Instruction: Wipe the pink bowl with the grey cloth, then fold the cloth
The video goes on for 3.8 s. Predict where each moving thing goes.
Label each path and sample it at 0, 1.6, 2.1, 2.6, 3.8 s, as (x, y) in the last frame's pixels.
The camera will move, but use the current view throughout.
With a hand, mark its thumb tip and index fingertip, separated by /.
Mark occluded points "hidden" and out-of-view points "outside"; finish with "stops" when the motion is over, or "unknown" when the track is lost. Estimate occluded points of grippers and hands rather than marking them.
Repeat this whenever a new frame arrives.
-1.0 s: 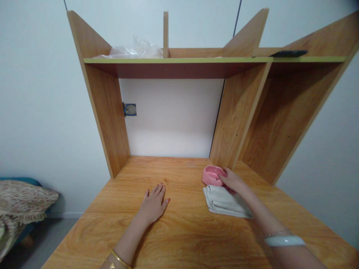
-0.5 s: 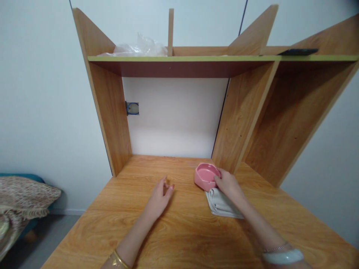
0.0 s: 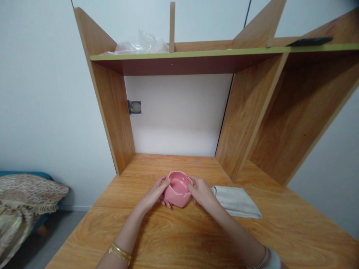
pink bowl: (178, 188) (139, 171) (139, 172) hidden (137, 173)
left hand: (169, 178)/(172, 182) (134, 168)/(132, 170) (133, 170)/(131, 172) unknown
right hand: (188, 185)/(181, 180) (222, 182)/(218, 172) (223, 182)/(219, 172) (231, 181)/(225, 174) unknown

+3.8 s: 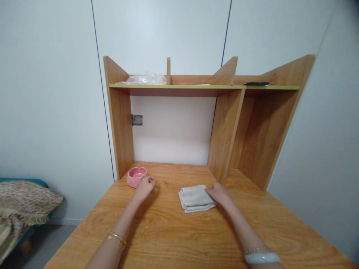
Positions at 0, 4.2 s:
left hand: (153, 180)/(155, 182) (136, 180)/(130, 173)

